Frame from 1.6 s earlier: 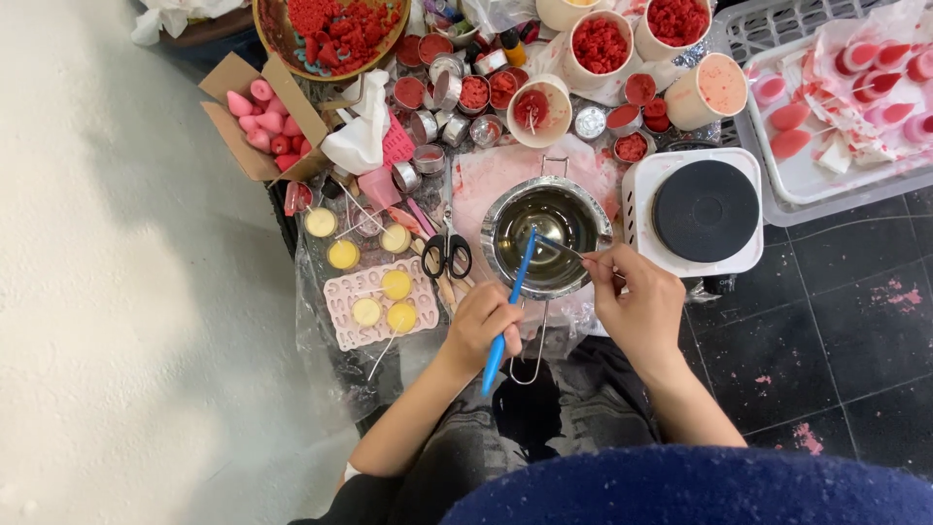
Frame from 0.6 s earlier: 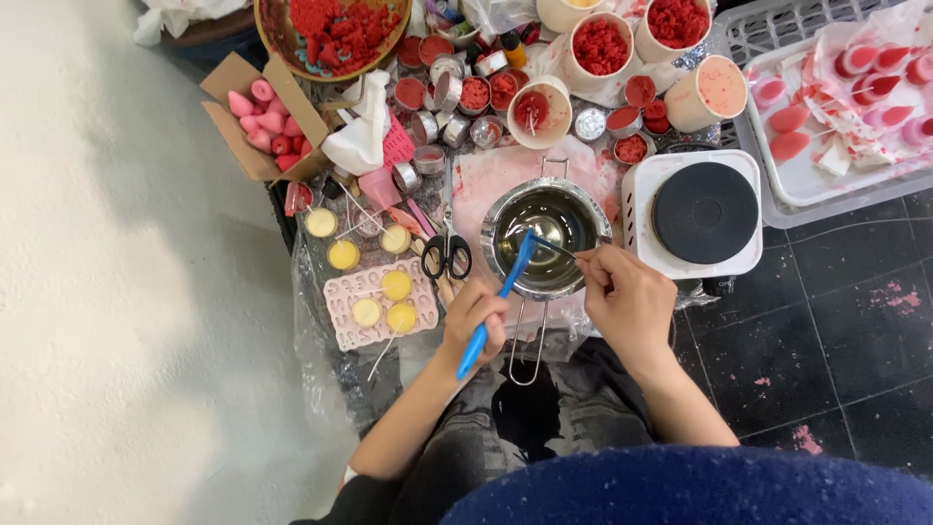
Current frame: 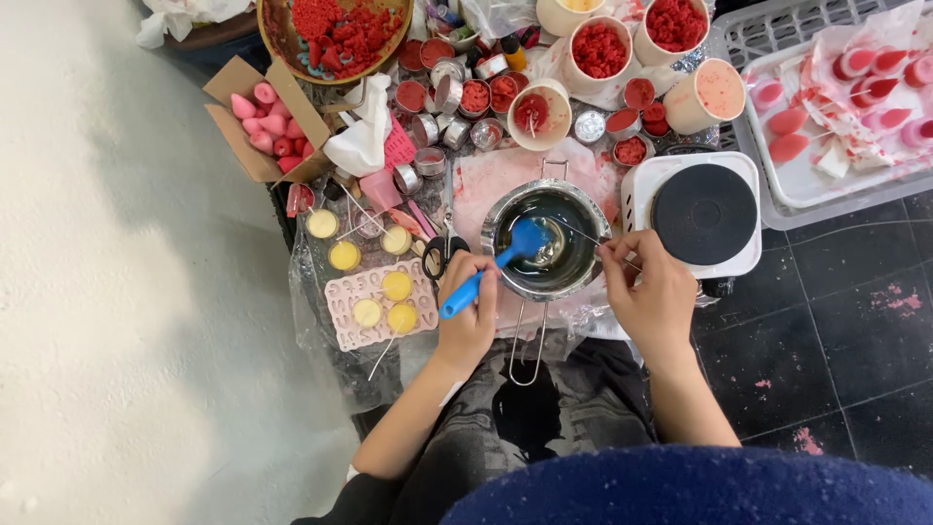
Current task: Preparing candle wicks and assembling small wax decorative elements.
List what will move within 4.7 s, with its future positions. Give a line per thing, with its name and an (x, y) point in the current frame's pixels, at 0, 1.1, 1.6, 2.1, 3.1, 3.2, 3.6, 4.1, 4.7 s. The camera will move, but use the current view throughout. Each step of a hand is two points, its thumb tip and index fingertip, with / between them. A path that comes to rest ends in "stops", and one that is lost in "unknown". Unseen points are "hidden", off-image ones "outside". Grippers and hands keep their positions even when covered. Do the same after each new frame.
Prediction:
blue silicone spatula: (496, 265) (505, 255) (494, 265) (521, 247) (619, 271) (613, 278) (613, 265) (615, 248) (612, 252)
steel melting pot with wire handle: (545, 239) (545, 239) (545, 239) (545, 239) (561, 263) stops
thin metal spoon: (583, 235) (545, 270) (461, 317) hidden hidden hidden hidden hidden hidden
left hand: (489, 269)/(493, 277) (541, 308)/(544, 289) (481, 326)/(474, 330) (462, 282)/(449, 287) (575, 332)/(506, 231) (568, 327)/(504, 229) (560, 330)/(502, 223) (571, 329)/(540, 201) (570, 327)/(539, 200)
right hand: (603, 249)/(624, 257) (575, 279)/(580, 266) (523, 277)/(523, 253) (509, 264)/(520, 236) (643, 248)/(630, 257) (619, 264)/(619, 267) (626, 274)/(641, 256) (629, 280)/(617, 259) (625, 260)/(622, 245)

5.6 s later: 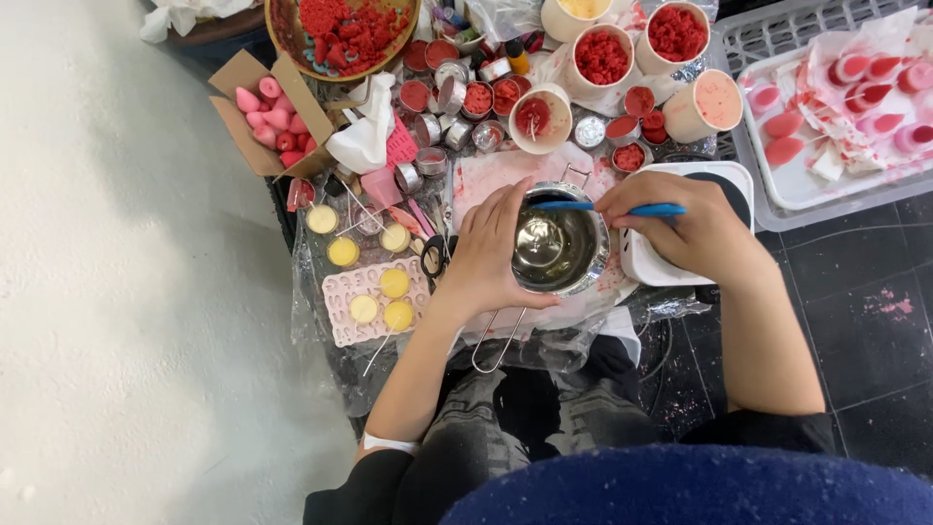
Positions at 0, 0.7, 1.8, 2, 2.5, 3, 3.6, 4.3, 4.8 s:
blue silicone spatula: (606, 207) (613, 230) (585, 235) (585, 247) (585, 243) (601, 254) (604, 258) (611, 222) (575, 226)
left hand: (554, 303)/(526, 178) (556, 304)/(521, 182) (564, 304)/(514, 187) (567, 297)/(511, 187) (572, 298)/(497, 186) (570, 299)/(504, 184) (569, 298)/(504, 185) (566, 302)/(510, 184) (562, 305)/(518, 185)
right hand: (616, 222)/(619, 212) (622, 244)/(621, 230) (573, 222)/(590, 216) (583, 220)/(595, 230) (605, 235)/(598, 236) (627, 277)/(623, 268) (629, 250)/(633, 257) (607, 229)/(629, 216) (582, 231)/(588, 224)

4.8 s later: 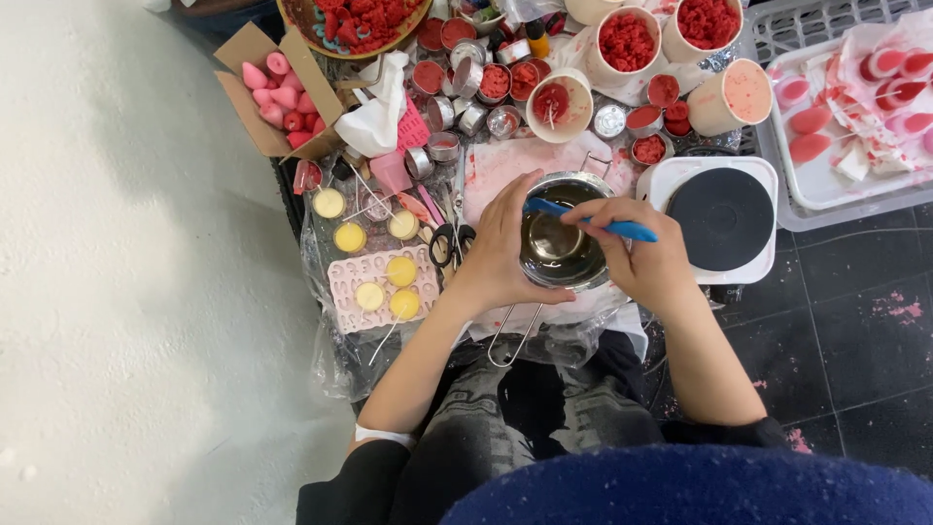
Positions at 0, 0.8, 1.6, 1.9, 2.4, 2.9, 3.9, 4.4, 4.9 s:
blue silicone spatula: (589, 219) (578, 225) (582, 229) (564, 225) (602, 231) (619, 261) (593, 182) stops
left hand: (570, 299)/(532, 173) (565, 303)/(535, 174) (564, 307)/(539, 176) (567, 301)/(531, 177) (564, 303)/(533, 173) (566, 308)/(523, 184) (481, 265)/(486, 242) (483, 252)/(485, 233) (438, 290)/(429, 277)
right hand: (596, 224)/(603, 217) (580, 227)/(582, 220) (581, 230)/(575, 222) (561, 228)/(553, 222) (619, 237)/(603, 237) (634, 259)/(629, 273) (579, 210)/(653, 133) (575, 227)/(657, 150) (407, 216)/(413, 196)

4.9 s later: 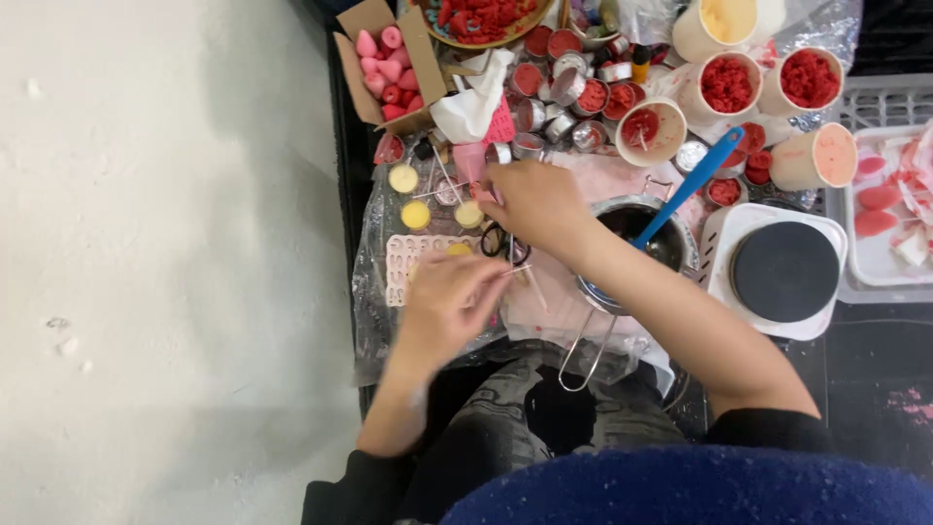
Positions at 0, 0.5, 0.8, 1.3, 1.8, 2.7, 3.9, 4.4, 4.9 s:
small clear tealight cup with wick: (449, 191) (449, 191) (433, 180) (426, 189) stops
left hand: (505, 278)/(501, 264) (400, 229)/(393, 221) (401, 229)/(393, 222) (404, 229)/(394, 217) (410, 225)/(396, 212) (408, 226)/(395, 212) (408, 226)/(395, 211) (428, 249)/(425, 234) (442, 261)/(436, 233)
right hand: (481, 205)/(491, 188) (465, 196)/(474, 184) (452, 187)/(459, 177) (460, 206)/(467, 193) (466, 209)/(468, 200) (470, 197)/(473, 186) (470, 200)/(470, 200) (478, 205)/(461, 197) (467, 215)/(453, 198)

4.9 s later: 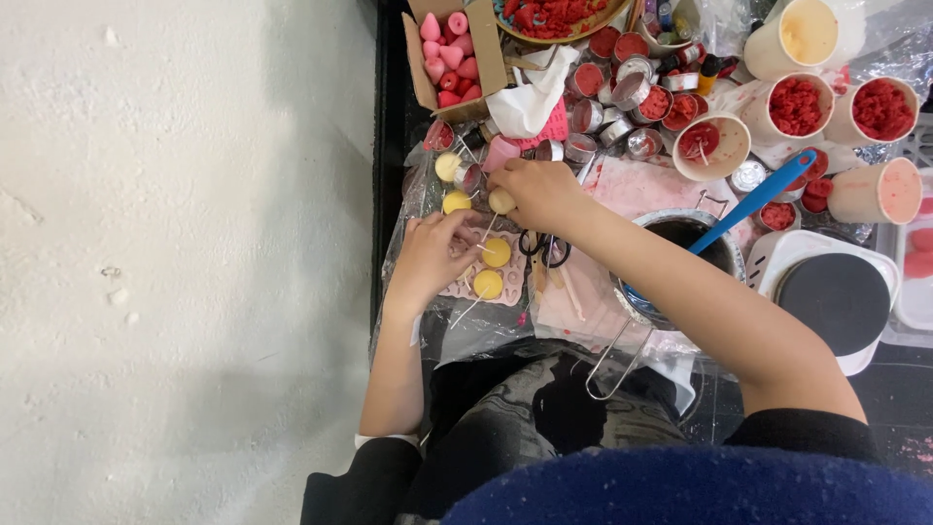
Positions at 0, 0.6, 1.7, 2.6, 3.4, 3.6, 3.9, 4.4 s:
pale yellow wax macaron with wick: (501, 200) (523, 194) (589, 272) (594, 271) (597, 272) (597, 272) (599, 272) (606, 273)
left hand: (481, 251)/(478, 223) (517, 184)/(506, 151) (575, 278)/(581, 236) (582, 278)/(595, 248) (590, 283)/(600, 249) (589, 283)/(599, 249) (588, 280)/(598, 248) (595, 289)/(599, 248)
right hand: (508, 208)/(495, 189) (524, 213)/(517, 175) (585, 295)/(599, 252) (615, 281)/(614, 263) (614, 278)/(617, 267) (613, 280)/(618, 267) (617, 284)/(621, 262) (637, 273)/(633, 259)

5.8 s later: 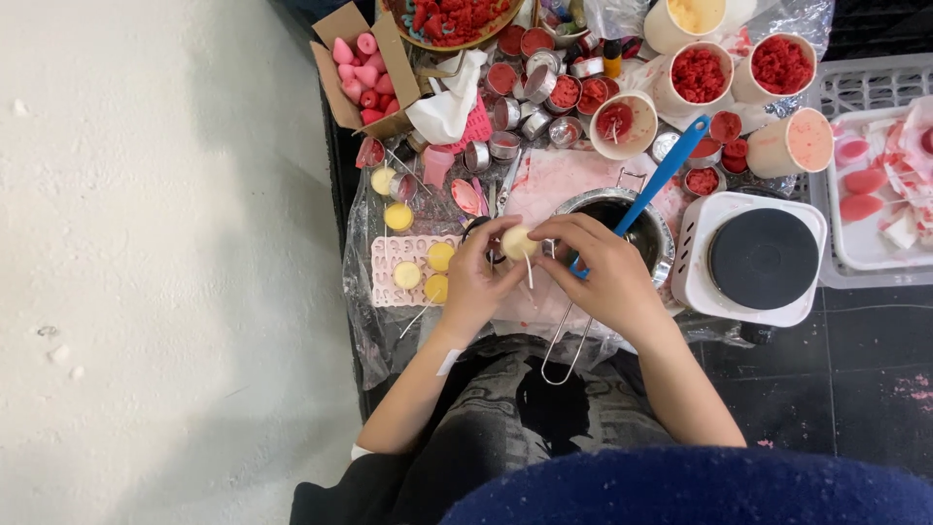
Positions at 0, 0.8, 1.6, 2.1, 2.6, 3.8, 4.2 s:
blue silicone spatula: (646, 194) (646, 194) (646, 194) (646, 196) (664, 237) (647, 190) (645, 191)
pale yellow wax macaron with wick: (519, 242) (514, 182) (526, 184) (533, 182) (532, 176) stops
left hand: (530, 263)/(514, 221) (528, 195)/(494, 154) (536, 208)/(514, 156) (527, 241)/(515, 198) (533, 179)/(525, 144) (534, 166)/(532, 151) (527, 214)/(516, 173)
right hand: (542, 262)/(535, 235) (562, 251)/(564, 214) (583, 249)/(587, 212) (630, 172)/(687, 149) (675, 234)/(687, 222) (612, 225)/(714, 167) (626, 182)/(710, 141)

